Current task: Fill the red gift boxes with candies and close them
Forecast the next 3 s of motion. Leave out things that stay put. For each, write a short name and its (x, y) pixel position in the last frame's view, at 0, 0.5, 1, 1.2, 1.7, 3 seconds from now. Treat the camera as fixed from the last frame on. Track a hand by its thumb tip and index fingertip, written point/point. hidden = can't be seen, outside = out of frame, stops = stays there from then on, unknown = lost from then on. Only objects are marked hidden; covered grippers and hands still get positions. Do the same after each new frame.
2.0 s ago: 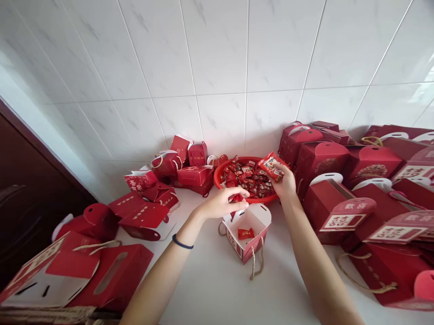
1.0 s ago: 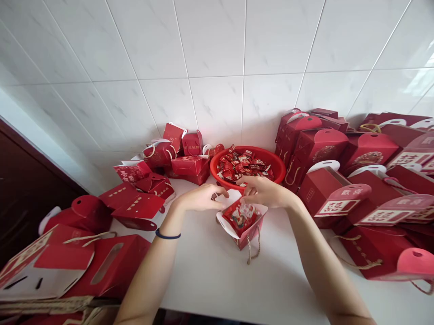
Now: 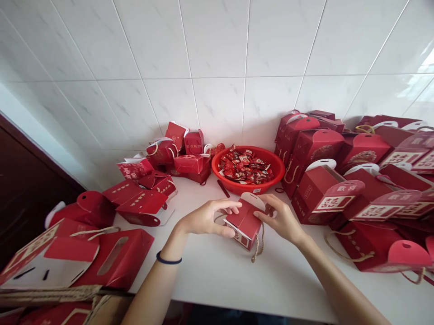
red gift box with white label and rope handles: (244, 224) (248, 226) (246, 220) (249, 221) (253, 222) (255, 225)
left hand: (235, 230)/(243, 206) (249, 218)/(251, 206) (247, 209)/(240, 202) (248, 209)/(240, 205) (246, 202)/(245, 189) (248, 217)/(255, 216)
right hand: (255, 210)/(253, 196) (260, 209)/(251, 206) (258, 212)/(257, 201) (253, 223)/(252, 209) (256, 219)/(253, 209) (251, 216)/(253, 202)

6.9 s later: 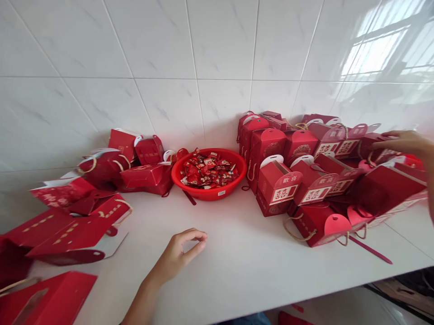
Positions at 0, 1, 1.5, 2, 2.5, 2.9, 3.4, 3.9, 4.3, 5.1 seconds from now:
red gift box with rounded flaps and gold emblem: (78, 240) (95, 227) (103, 240) (187, 235) (191, 243) (198, 226) (200, 223) stops
handful of red wrapped candies: hidden hidden hidden hidden hidden hidden hidden (207, 160) (209, 163) (227, 163)
left hand: (205, 241)/(208, 243) (105, 240)/(82, 224) (79, 236)/(88, 232) (174, 212)/(179, 213) (165, 247)/(178, 222) (175, 235)/(187, 208) (174, 211)/(180, 197) (172, 195)/(175, 192) (207, 167)/(208, 164) (209, 168)/(210, 162)

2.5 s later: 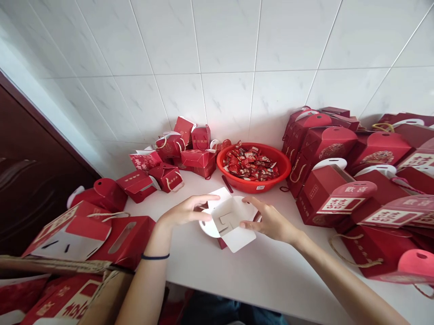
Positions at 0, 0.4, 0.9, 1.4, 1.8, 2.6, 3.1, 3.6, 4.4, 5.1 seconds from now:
red gift box with rounded flaps and gold emblem: (230, 222) (237, 210) stops
handful of red wrapped candies: hidden hidden hidden (253, 151) (254, 154) (271, 157) (269, 158) (268, 158) (264, 157) (269, 154)
left hand: (213, 217)/(222, 201) (220, 211)/(229, 191) (221, 190)/(225, 180) (220, 177)/(222, 174) (252, 157)/(252, 155) (250, 160)/(252, 154) (251, 161)/(251, 160) (251, 154)/(247, 158) (250, 156)/(245, 159) (246, 171)/(247, 170)
right hand: (239, 224)/(241, 203) (253, 182)/(253, 180) (241, 175)/(237, 169) (249, 152)/(256, 159) (253, 154)/(258, 151) (266, 152)/(269, 151) (265, 148)/(269, 148) (264, 150)/(264, 151) (253, 163)/(255, 156) (264, 156)/(268, 150)

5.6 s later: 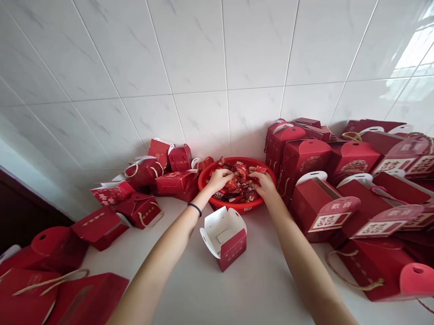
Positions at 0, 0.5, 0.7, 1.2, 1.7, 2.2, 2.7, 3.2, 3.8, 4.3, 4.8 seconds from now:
red gift box with rounded flaps and gold emblem: (224, 239) (224, 239) (224, 239) (224, 239) (224, 239) (227, 243) (226, 250) (224, 245) (228, 247) (235, 249) (245, 250)
handful of red wrapped candies: (252, 172) (253, 172) (254, 172) (256, 171) (251, 171) (223, 214) (215, 248) (215, 248) hidden hidden hidden
red-orange wrapped candy: hidden hidden hidden (241, 188) (222, 223) (220, 240) hidden hidden hidden hidden hidden
left hand: (233, 175)/(234, 178) (248, 191)/(246, 192) (251, 200)/(247, 200) (246, 181)/(242, 186) (228, 206)/(228, 209) (204, 239)/(218, 217) (204, 241)/(217, 219) (203, 243)/(216, 216) (217, 247)/(223, 227) (237, 241)/(236, 231) (249, 243)/(244, 239)
right hand: (249, 175)/(250, 168) (252, 173)/(252, 168) (252, 173)/(253, 167) (254, 167)/(256, 163) (244, 168)/(245, 164) (215, 211)/(220, 212) (200, 232)/(213, 233) (232, 253)/(223, 220) (236, 242)/(238, 221) (246, 239)/(244, 228) (237, 266)/(246, 238)

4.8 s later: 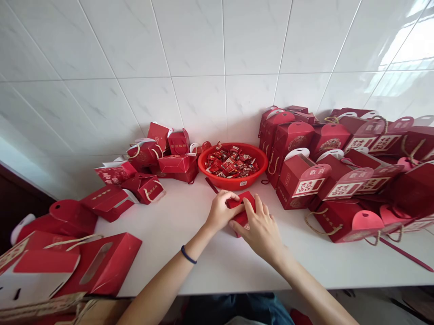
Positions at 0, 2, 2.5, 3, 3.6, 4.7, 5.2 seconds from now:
red gift box with gold emblem and rope handles: (146, 188) (146, 188) (148, 188) (180, 200) (224, 217) (233, 220) (237, 218)
left hand: (244, 204)/(240, 202) (228, 193)/(227, 196) (146, 175)/(142, 169) unknown

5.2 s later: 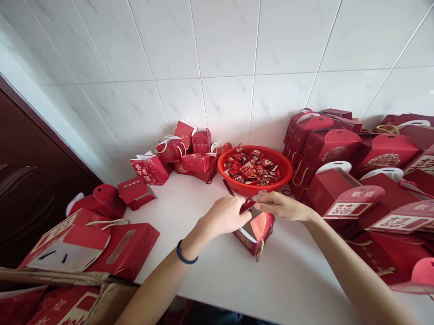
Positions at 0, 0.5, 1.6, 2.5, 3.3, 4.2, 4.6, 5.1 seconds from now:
red gift box with gold emblem and rope handles: (254, 229) (251, 226) (244, 223) stops
left hand: (244, 214)/(240, 217) (240, 202)/(241, 201) (251, 177)/(251, 174) (250, 174)/(251, 167) (265, 172)/(267, 169) (277, 146)/(278, 149) (237, 175)/(243, 174) (229, 177)/(233, 177)
right hand: (253, 207)/(270, 212) (271, 235)/(257, 202) (273, 170)/(272, 172) (277, 152)/(276, 154) (285, 152)/(286, 152) (282, 152)/(282, 151) stops

